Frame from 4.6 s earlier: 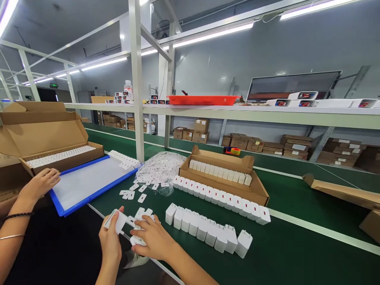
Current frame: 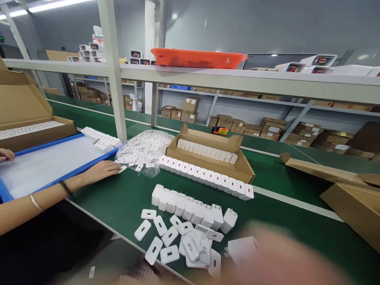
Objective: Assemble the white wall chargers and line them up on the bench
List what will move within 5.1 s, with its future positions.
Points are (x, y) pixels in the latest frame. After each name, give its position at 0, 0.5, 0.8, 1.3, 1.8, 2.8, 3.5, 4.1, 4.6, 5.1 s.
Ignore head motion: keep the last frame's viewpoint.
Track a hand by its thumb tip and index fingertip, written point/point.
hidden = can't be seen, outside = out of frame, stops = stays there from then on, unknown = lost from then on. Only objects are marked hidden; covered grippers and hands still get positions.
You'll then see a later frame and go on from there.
white wall charger: hidden hidden (136, 284) (109, 255) (184, 266) (200, 265) (197, 264) (195, 260) (192, 264) (190, 254)
white slotted charger cap: hidden hidden hidden hidden (195, 240) (206, 245) (202, 246) (199, 257) (193, 264) (191, 256)

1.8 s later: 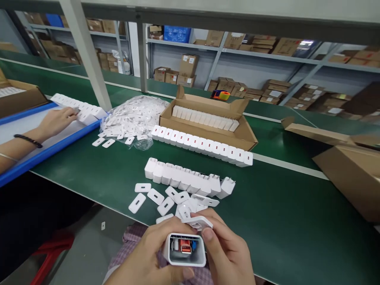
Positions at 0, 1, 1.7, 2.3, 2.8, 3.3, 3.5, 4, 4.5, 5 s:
white wall charger: (185, 249) (208, 237) (204, 234) (208, 231) (200, 231) (197, 221) (195, 225) (196, 212) (155, 135) (149, 132)
white slotted charger cap: (198, 222) (212, 228) (207, 228) (202, 239) (194, 240) (192, 232) (190, 237) (198, 222) (161, 139) hidden
left hand: (201, 272)/(199, 246) (221, 255)/(210, 248) (218, 253)/(207, 240) (194, 255)/(189, 222) (178, 228)/(186, 213) (189, 207)/(194, 208) (199, 212)/(199, 203) (195, 209)/(193, 191) (108, 122)/(111, 121) (81, 109)/(90, 107)
right hand: (200, 221)/(186, 221) (228, 240)/(215, 231) (215, 246)/(212, 228) (203, 266)/(204, 243) (204, 261)/(195, 253) unknown

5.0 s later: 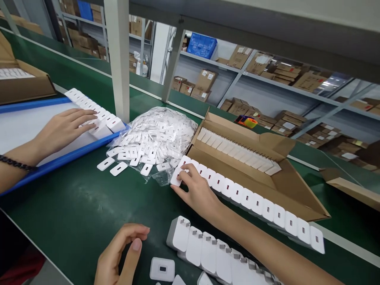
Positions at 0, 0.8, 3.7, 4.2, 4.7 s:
white wall charger: (178, 177) (178, 178) (179, 192) stops
left hand: (86, 121)/(100, 120) (99, 132)/(105, 129) unknown
right hand: (174, 183)/(178, 184) (178, 186)/(185, 181) unknown

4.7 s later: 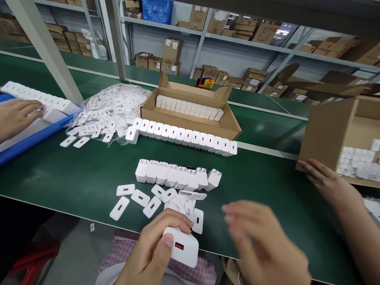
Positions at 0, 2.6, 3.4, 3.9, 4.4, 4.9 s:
white wall charger: (180, 246) (182, 222) (182, 212) (182, 213) (177, 208) (183, 224)
black tweezers: hidden (244, 268) (231, 265) (233, 268) (221, 269) (235, 214)
left hand: (177, 223)/(192, 235) (177, 203)/(190, 213) (175, 193)/(188, 204) (176, 195)/(188, 204) (172, 194)/(182, 201) (177, 204)/(191, 217)
right hand: (230, 216)/(224, 220) (209, 244)/(216, 257) (212, 256)/(215, 261) (202, 239)/(202, 250) (190, 231)/(189, 240) (227, 203)/(230, 205)

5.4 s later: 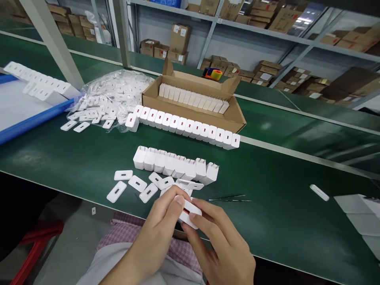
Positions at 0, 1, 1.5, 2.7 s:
white wall charger: (188, 212) (175, 199) (146, 124) (144, 120)
left hand: (183, 188)/(187, 210) (173, 210)/(165, 167) (132, 119)/(131, 113) (138, 119)/(141, 113)
right hand: (190, 219)/(185, 219) (171, 191)/(176, 176) (141, 129)/(146, 126) (150, 125)/(147, 115)

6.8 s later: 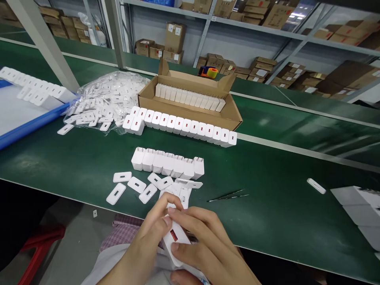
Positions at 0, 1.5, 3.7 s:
white wall charger: (176, 240) (140, 116) (148, 121)
white wall charger: (199, 168) hidden (153, 204)
left hand: (175, 210)/(179, 216) (132, 120)/(138, 116) (166, 205)/(165, 190)
right hand: (171, 267)/(172, 257) (147, 126)/(150, 127) (174, 212)/(179, 193)

